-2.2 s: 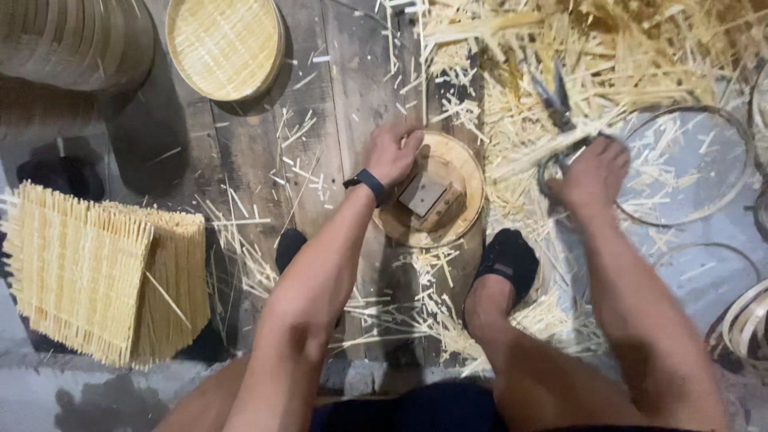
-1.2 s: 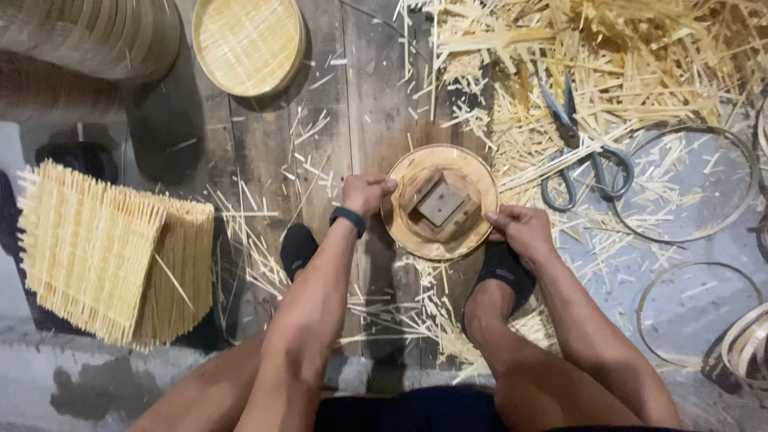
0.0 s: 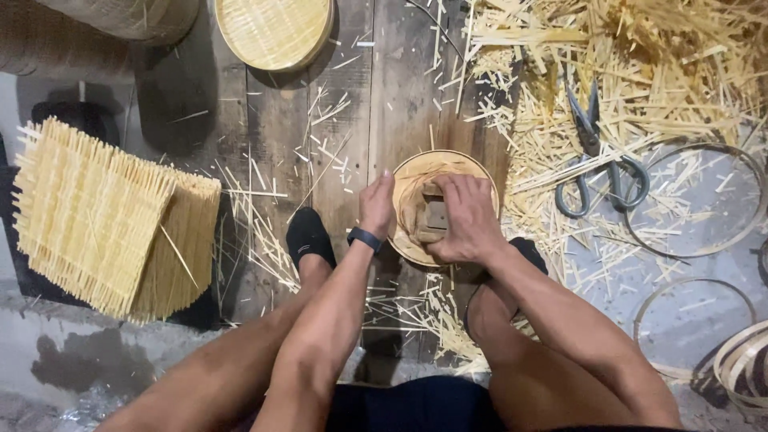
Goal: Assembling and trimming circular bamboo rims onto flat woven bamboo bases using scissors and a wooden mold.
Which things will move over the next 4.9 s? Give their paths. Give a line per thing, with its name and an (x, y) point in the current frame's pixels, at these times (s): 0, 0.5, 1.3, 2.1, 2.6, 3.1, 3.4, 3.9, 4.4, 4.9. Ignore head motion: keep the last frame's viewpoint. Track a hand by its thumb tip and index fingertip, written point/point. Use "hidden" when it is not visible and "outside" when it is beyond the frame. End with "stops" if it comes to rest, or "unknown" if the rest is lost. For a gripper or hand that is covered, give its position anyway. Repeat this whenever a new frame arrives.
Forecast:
round wooden mold with handle: (442, 209) (591, 178) (578, 191) (480, 172) (455, 142) (455, 142) (455, 142) hidden hidden hidden
round woven bamboo tray: (442, 209) (410, 174) outside outside stops
woven bamboo base: (91, 218) (91, 218) (91, 218) (91, 218) (91, 218) (62, 204) (17, 178) (457, 159) (457, 153) (466, 146)
left hand: (387, 172)/(398, 180) (370, 134)/(367, 135) (297, 84)/(300, 53) (421, 135)/(418, 126) (206, 181)/(138, 130) (104, 221)/(102, 209) outside (438, 244)/(447, 232) (401, 153)/(389, 148) (428, 185)/(468, 169)
right hand: (432, 241)/(441, 179) (589, 213)/(611, 150) (587, 222)/(615, 176) (534, 186)/(515, 151) (518, 176)/(508, 179) (521, 181)/(508, 188) (524, 179)/(511, 185) (540, 161)/(539, 160) (521, 164)/(538, 155) (522, 157)/(544, 143)

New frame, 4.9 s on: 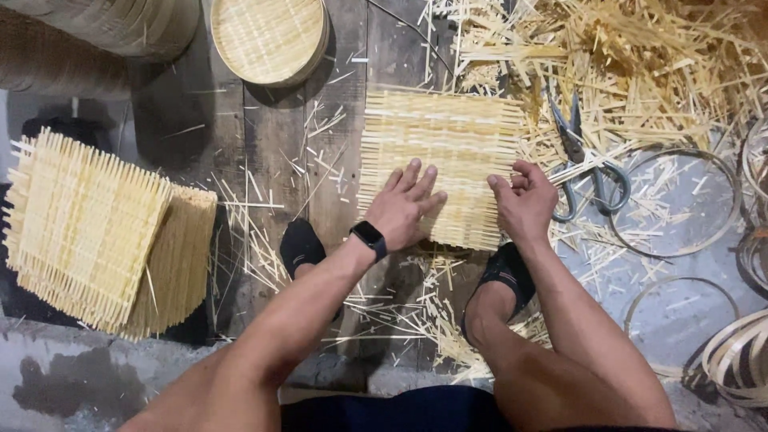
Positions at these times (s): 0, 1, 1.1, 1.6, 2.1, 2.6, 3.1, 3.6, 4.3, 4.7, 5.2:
thin bamboo rim hoop: (673, 203) (698, 180) (624, 154) (492, 170) (489, 245) (529, 280) (493, 196) (458, 135) (430, 162) (435, 161) (438, 171)
left hand: (407, 208)/(444, 191) (477, 203)/(466, 162) (493, 180)/(497, 179) (391, 163)/(415, 159) (433, 162)/(446, 158) (421, 149)/(469, 205) (416, 137)/(432, 161) (343, 120)/(361, 140) (367, 150)/(368, 150) (378, 150)/(370, 150) (379, 153)/(374, 152)
right hand: (492, 179)/(510, 166) (756, 267)/(744, 270) (725, 245)/(705, 254) (607, 137)/(570, 157) (499, 202)/(521, 162) (457, 209)/(456, 201) (600, 134)/(579, 169) (575, 128)/(550, 129) (491, 163)/(498, 151) (501, 165)/(506, 158) (502, 171)/(510, 164)

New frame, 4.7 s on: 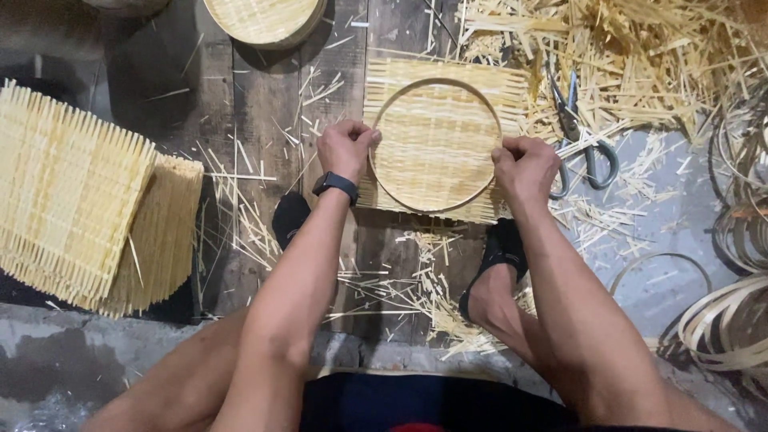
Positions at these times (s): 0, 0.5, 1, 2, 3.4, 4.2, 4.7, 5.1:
large metal scissors: (572, 132) (572, 132) (572, 132) (572, 132) (567, 134) (577, 192) (533, 191) (522, 177)
round wooden mold with handle: hidden hidden hidden hidden (440, 143) (450, 162) (447, 161) (457, 173)
woven bamboo base: (442, 138) (442, 138) (442, 138) (457, 130) (456, 138) (461, 159) (461, 158) (467, 171)
thin bamboo rim hoop: (434, 145) (435, 155) (437, 147) (448, 145) (440, 143) (447, 163) (446, 162) (455, 174)
left hand: (375, 132)/(366, 132) (375, 135)/(369, 135) (376, 137)/(369, 138) (442, 77)/(444, 78) (454, 198)/(459, 162) (457, 184)/(441, 113) (464, 189)/(455, 120) (456, 206)/(472, 137)
right hand: (500, 151)/(504, 143) (499, 157)/(506, 151) (498, 161)/(505, 157) (426, 162)/(434, 133) (549, 184)/(578, 162) (550, 200)/(541, 212) (522, 203)/(542, 212) (532, 192)/(546, 185)

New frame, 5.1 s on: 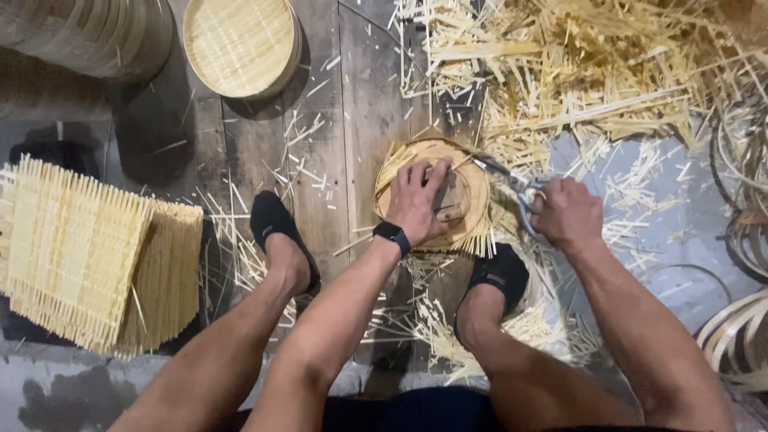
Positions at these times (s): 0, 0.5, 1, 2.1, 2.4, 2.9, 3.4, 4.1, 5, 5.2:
large metal scissors: (521, 188) (508, 175) (503, 164) (507, 177) (520, 172) (505, 178) (511, 173) (497, 178) (587, 156) (587, 156)
round wooden mold with handle: (439, 192) (436, 201) (443, 194) (434, 203) (431, 198) (431, 207) (437, 204) (427, 209) (432, 223) (431, 222)
woven bamboo base: (434, 194) (433, 203) (436, 192) (428, 198) (426, 198) (429, 208) (435, 204) (425, 210) hidden hidden
thin bamboo rim hoop: (437, 193) (433, 202) (440, 194) (431, 203) (427, 198) (429, 208) (435, 204) (425, 210) (430, 222) (429, 221)
left hand: (444, 224)/(448, 156) (433, 227)/(457, 171) (444, 223)/(427, 163) (453, 225)/(408, 169) (438, 236)/(423, 166) (424, 243)/(452, 181) (440, 216)/(430, 163) (428, 217)/(459, 189) (438, 167)/(431, 166) (439, 165)/(430, 163)
right hand: (534, 202)/(550, 194) (511, 200)/(550, 189) (507, 192)/(540, 173) (510, 201)/(546, 182) (531, 186)/(550, 179) (520, 191)/(543, 188) (513, 184)/(536, 172) (506, 194)/(539, 177) (481, 203)/(485, 207) (480, 202)/(478, 205)

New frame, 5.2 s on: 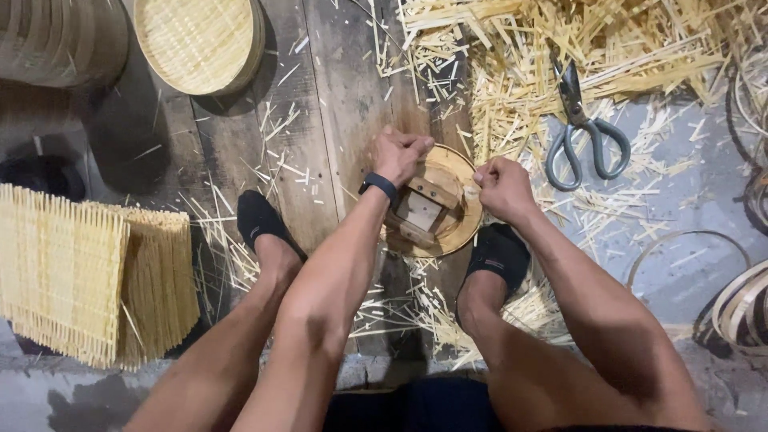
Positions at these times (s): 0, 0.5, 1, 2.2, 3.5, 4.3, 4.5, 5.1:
round wooden mold with handle: (427, 202) (426, 203) (435, 159) (450, 168) (535, 181) (545, 188) (529, 189) (428, 163)
woven bamboo base: hidden hidden hidden (442, 155) (409, 159) (228, 32) (227, 31) (229, 24)
thin bamboo rim hoop: (427, 200) (428, 201) (437, 158) (442, 155) (409, 159) (228, 32) (227, 31) (229, 24)
left hand: (430, 141)/(422, 139) (376, 189)/(371, 186) (396, 205)/(401, 207) (416, 157)/(413, 135) (367, 216)/(393, 195) (254, 92)/(261, 70) (256, 92)/(261, 72) (374, 160)/(375, 145)
right hand: (478, 176)/(477, 180) (478, 206)/(476, 203) (481, 205)/(476, 210) (437, 195)/(483, 166) (554, 206)/(552, 172) (562, 199)/(572, 174) (547, 201)/(549, 180) (495, 160)/(472, 156)

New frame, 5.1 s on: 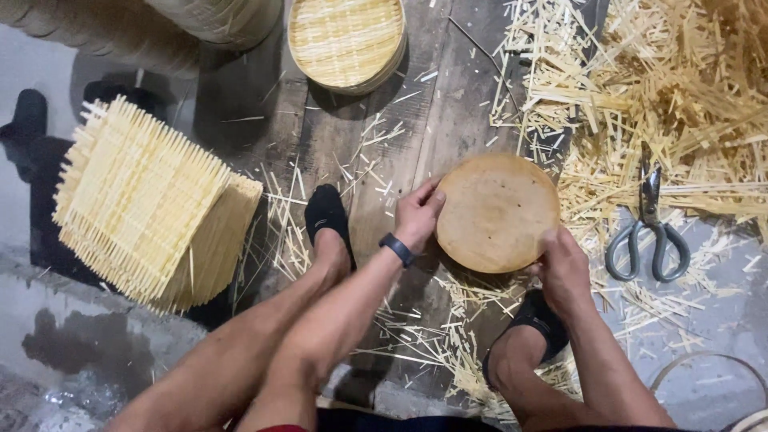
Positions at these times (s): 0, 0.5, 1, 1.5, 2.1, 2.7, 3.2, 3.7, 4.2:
woven bamboo base: (142, 198) (142, 186) (145, 65) (509, 217) stops
thin bamboo rim hoop: (706, 396) (706, 396) (706, 396) (706, 396) (706, 396) outside (605, 336) (571, 344) (547, 265)
left hand: (443, 192)/(443, 178) (277, 165)/(287, 142) (365, 213)/(370, 213) (480, 248)/(479, 227) (444, 205)/(436, 194) (485, 184)/(454, 146) (575, 246)/(570, 251) (547, 184)/(536, 254) (489, 177)/(503, 202)
right hand: (563, 230)/(536, 219) (551, 249)/(538, 253) (584, 245)/(564, 242) (556, 245)/(559, 247) (656, 294)/(683, 298) outside (628, 264)/(649, 256) (542, 257)/(554, 242) (664, 241)/(621, 247)

